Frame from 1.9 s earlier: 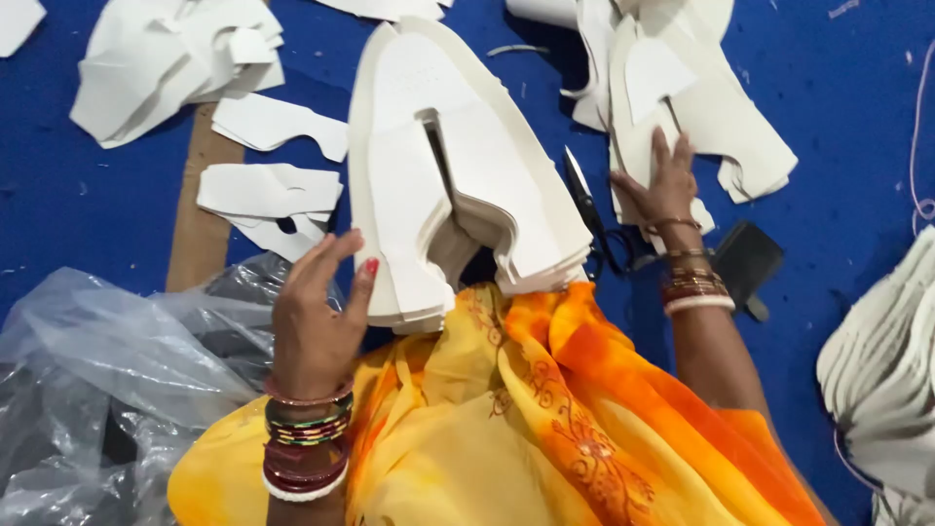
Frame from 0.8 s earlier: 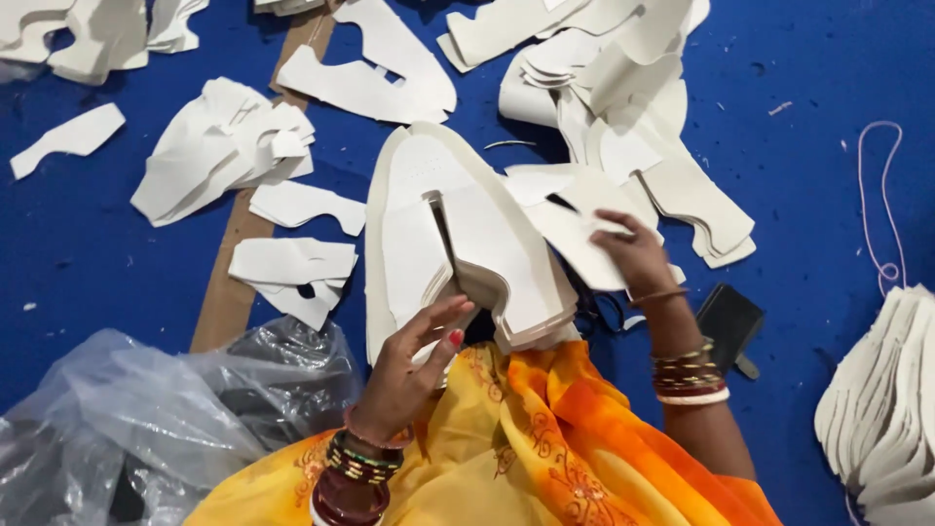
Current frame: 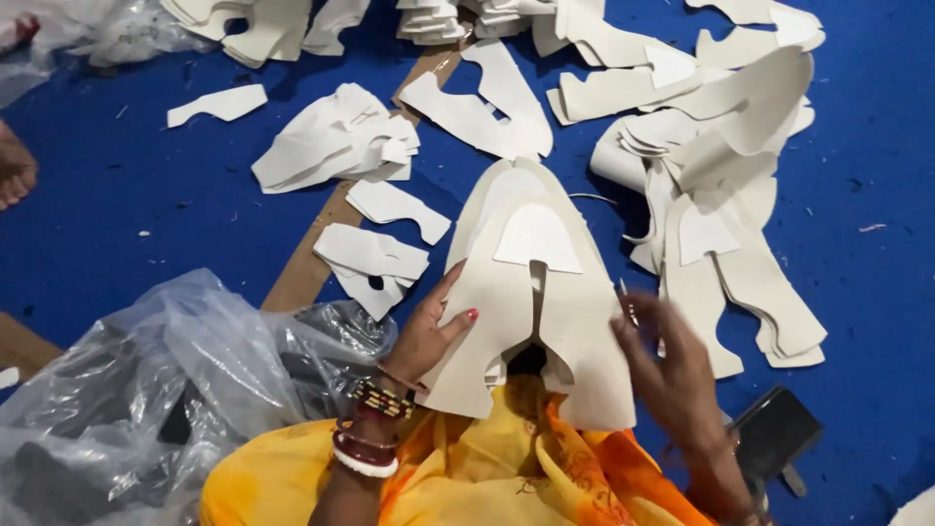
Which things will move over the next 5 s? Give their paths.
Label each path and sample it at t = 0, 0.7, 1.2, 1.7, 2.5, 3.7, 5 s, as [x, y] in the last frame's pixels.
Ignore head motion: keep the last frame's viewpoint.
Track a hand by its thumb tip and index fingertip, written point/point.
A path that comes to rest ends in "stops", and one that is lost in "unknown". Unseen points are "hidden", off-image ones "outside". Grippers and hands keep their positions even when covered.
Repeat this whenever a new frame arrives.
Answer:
cream shoe upper with white toe patch: [533, 300] [503, 249] [486, 191] stops
white notched side lining piece: [371, 251] [371, 251] [371, 251] [372, 240] [369, 237] [389, 230] hidden
white notched side lining piece: hidden hidden hidden hidden hidden [330, 240] [380, 190]
left hand: [477, 313]/[469, 260] [483, 262]/[419, 217] [417, 239]/[365, 223] [342, 243]/[331, 245] [331, 238]/[304, 234] [335, 272]/[304, 215] [397, 195]/[392, 176]
right hand: [613, 328]/[618, 304] [537, 299]/[589, 226] [549, 310]/[596, 222] [584, 289]/[616, 235] [594, 286]/[621, 245] [377, 275]/[373, 213] unknown

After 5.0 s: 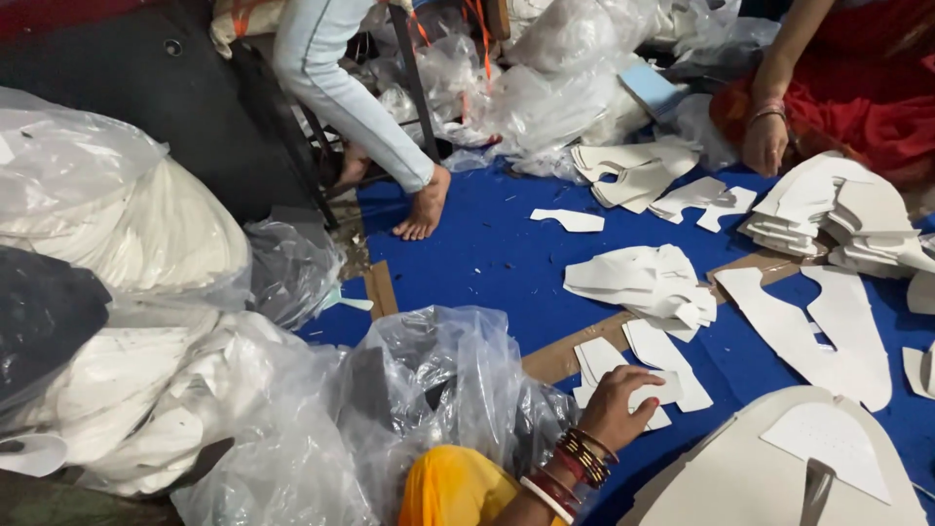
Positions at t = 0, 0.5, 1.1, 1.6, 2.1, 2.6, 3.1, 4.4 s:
white notched side lining piece: [643, 390] [609, 396] stops
left hand: [654, 403]/[658, 383] [711, 453]/[721, 436] [737, 464]/[753, 445] [762, 498]/[786, 448] [749, 462]/[783, 465] [742, 466]/[784, 472] [759, 474]/[783, 472] [744, 496]/[798, 484]

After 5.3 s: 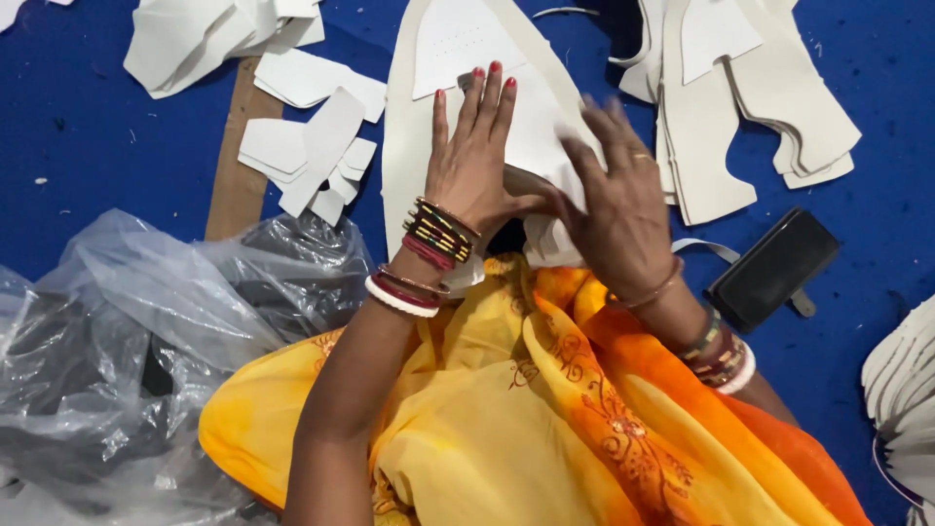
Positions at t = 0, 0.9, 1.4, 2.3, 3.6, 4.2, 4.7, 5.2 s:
white notched side lining piece: [324, 149] [332, 145] [314, 136] [432, 166] [440, 180] [441, 183] [447, 182] [447, 191]
left hand: [556, 207]/[505, 73] [344, 172]/[311, 145] [304, 166]/[290, 144] [419, 185]/[395, 146] [435, 202]/[395, 151] [442, 206]/[400, 151] [443, 208]/[404, 153] [456, 268]/[427, 197]
right hand: [543, 198]/[562, 150] [476, 174]/[485, 94] [483, 170]/[492, 89] [481, 166]/[491, 92] [491, 164]/[489, 99] [463, 134]/[444, 94] [458, 111]/[457, 99] [451, 162]/[441, 103]

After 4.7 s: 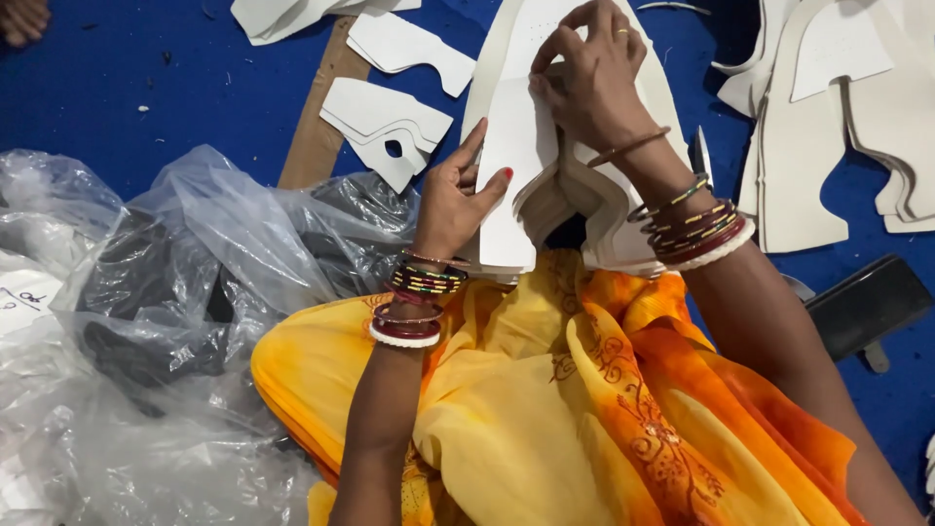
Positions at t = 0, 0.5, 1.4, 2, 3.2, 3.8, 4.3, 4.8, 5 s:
white notched side lining piece: [516, 153] [515, 161] [513, 155] [520, 121] [520, 121] [520, 121] hidden hidden hidden
cream shoe upper with white toe patch: [844, 110] [844, 110] [844, 110] [844, 110] [883, 78] [884, 133] [558, 218] [549, 148] [547, 127]
left hand: [510, 176]/[482, 116] [512, 237]/[496, 162] [516, 240]/[518, 205] [572, 223]/[522, 135] [545, 215]/[522, 135] [580, 254]/[590, 191] [484, 242]/[491, 198] [466, 195]/[437, 128] [507, 198]/[434, 118]
right hand: [542, 82]/[545, 69] [528, 131]/[529, 70] [528, 128]/[531, 71] [529, 125]/[527, 70] [814, 115]/[818, 114] [856, 148]/[853, 148] [605, 363]/[622, 302] [631, 118]/[654, 88] [620, 105]/[650, 73]

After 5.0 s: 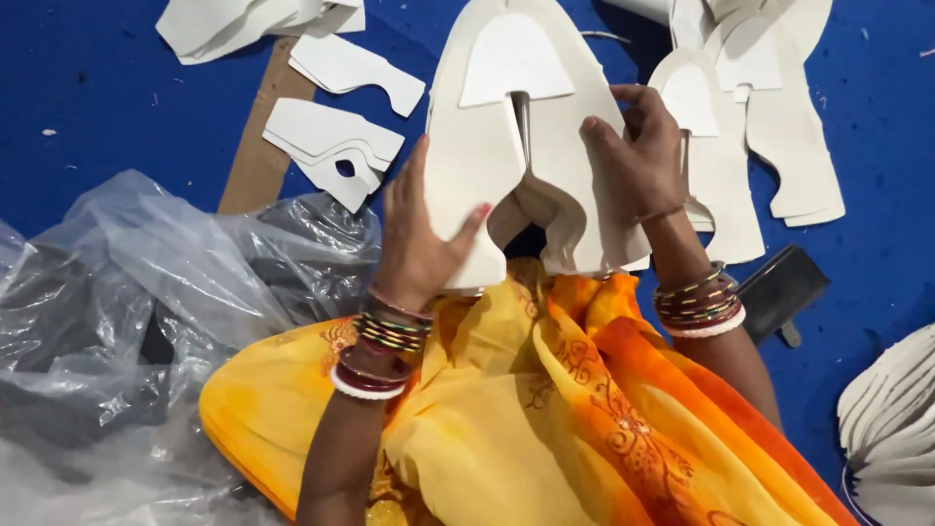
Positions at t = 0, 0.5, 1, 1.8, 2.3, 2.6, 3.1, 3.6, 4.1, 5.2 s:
white notched side lining piece: [333, 130] [333, 130] [315, 136] [206, 99] [429, 174] [452, 164] [472, 170] [482, 174] stops
left hand: [489, 210]/[417, 135] [458, 174]/[363, 116] [409, 168]/[381, 129] [184, 123]/[207, 98] [489, 277]/[450, 178] [431, 201]/[441, 165] [454, 169]/[441, 124] [463, 179]/[447, 131] stops
right hand: [585, 123]/[607, 95] [604, 135]/[660, 36] [649, 165]/[702, 100] [416, 206]/[395, 200] [479, 240]/[458, 148] [554, 159]/[539, 87] [535, 116]/[528, 62] [531, 115]/[527, 61] [533, 117]/[528, 64] [526, 119]/[521, 71]

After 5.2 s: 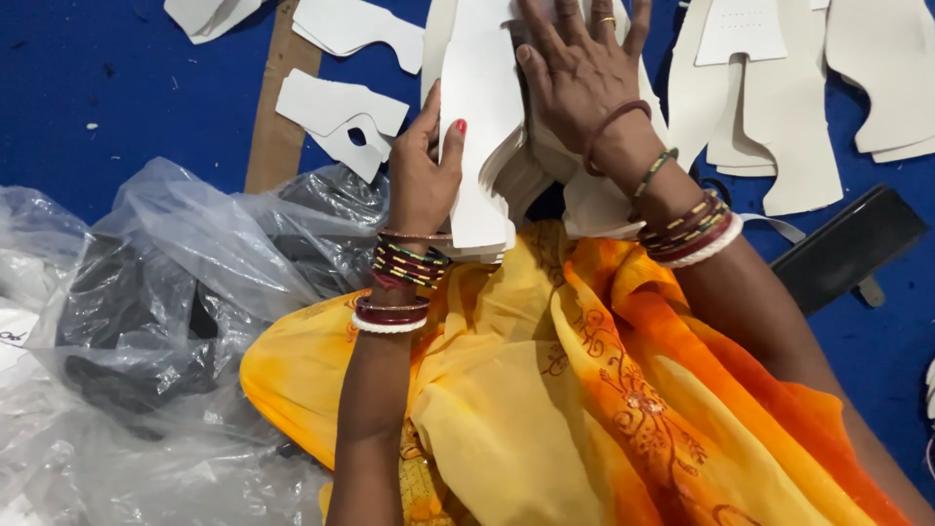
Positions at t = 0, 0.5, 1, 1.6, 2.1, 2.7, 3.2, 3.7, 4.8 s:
white notched side lining piece: [484, 120] [475, 117] [467, 127] [467, 129] [452, 117] stops
white notched side lining piece: [358, 26] [358, 26] [358, 26] [358, 26] [358, 26] [358, 26] [358, 26] [330, 7] [297, 71]
left hand: [461, 125]/[439, 77] [475, 204]/[452, 126] [470, 209]/[459, 169] [473, 207]/[456, 181] [477, 208]/[447, 188] [561, 206]/[457, 128] [458, 192]/[464, 149] [393, 59]/[379, 43] [318, 141]/[312, 115]
right hand: [528, 50]/outside [515, 67]/[505, 27] [511, 74]/[508, 59] [510, 74]/[514, 73] unknown

